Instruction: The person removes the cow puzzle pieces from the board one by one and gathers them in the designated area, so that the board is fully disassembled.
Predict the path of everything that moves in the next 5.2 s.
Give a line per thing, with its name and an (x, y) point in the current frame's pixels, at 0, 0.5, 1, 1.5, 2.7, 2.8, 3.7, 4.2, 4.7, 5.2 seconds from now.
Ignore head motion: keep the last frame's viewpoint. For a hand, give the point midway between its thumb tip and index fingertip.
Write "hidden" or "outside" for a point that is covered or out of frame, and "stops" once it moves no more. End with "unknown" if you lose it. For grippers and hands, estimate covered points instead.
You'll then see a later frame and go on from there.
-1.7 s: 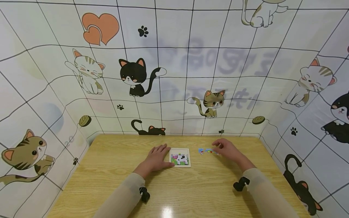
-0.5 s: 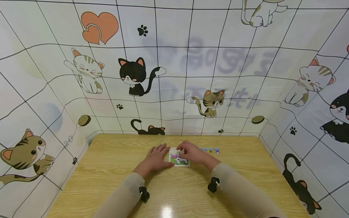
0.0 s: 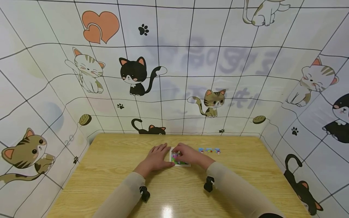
pink cow-face puzzle piece: (174, 156) (175, 156) (175, 156) (175, 155) (175, 156) (175, 156) (177, 155) (182, 155) (188, 154) (195, 155)
right hand: (175, 156) (175, 158) (175, 158) (175, 157) (176, 156) (175, 156) (177, 156) (182, 155) (190, 156) (197, 156)

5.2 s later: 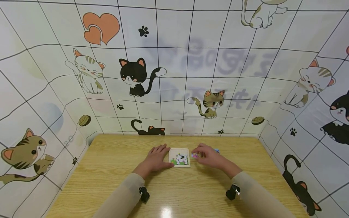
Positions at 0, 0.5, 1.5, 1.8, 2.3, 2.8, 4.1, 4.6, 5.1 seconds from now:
pink cow-face puzzle piece: (195, 156) (200, 157) (202, 157) (202, 158) (202, 158) (202, 158) hidden hidden hidden
right hand: (196, 156) (202, 157) (204, 158) (203, 159) (203, 159) (204, 159) (190, 156) (181, 157) (179, 157)

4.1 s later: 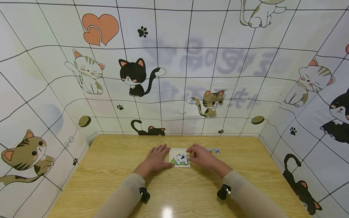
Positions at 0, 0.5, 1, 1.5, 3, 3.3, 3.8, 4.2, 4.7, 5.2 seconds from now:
right hand: (190, 156) (181, 157) (179, 158) (179, 158) (180, 158) (180, 158) (180, 158) (180, 158) (181, 156) (182, 155)

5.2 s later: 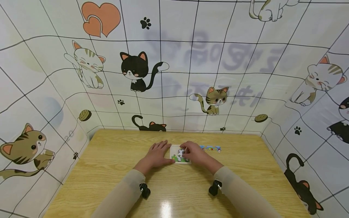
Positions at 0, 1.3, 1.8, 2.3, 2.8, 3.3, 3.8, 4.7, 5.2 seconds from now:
white cow-body puzzle piece: (181, 152) (196, 152) (202, 153) (208, 154) (211, 155) (212, 156) (211, 157) (211, 156) hidden
right hand: (183, 151) (199, 151) (205, 152) (210, 152) (213, 153) (215, 155) (214, 156) (213, 155) (210, 155)

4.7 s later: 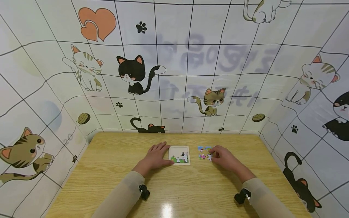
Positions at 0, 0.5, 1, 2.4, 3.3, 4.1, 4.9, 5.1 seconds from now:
right hand: (212, 156) (209, 155) (200, 154) (184, 156) (184, 157) (187, 155) stops

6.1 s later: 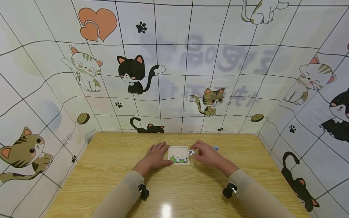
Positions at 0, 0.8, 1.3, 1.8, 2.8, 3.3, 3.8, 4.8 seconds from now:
black-spotted cow puzzle piece: (192, 153) (201, 153) (207, 153) (212, 154) (218, 155) stops
right hand: (194, 153) (204, 153) (211, 153) (216, 154) (222, 155) stops

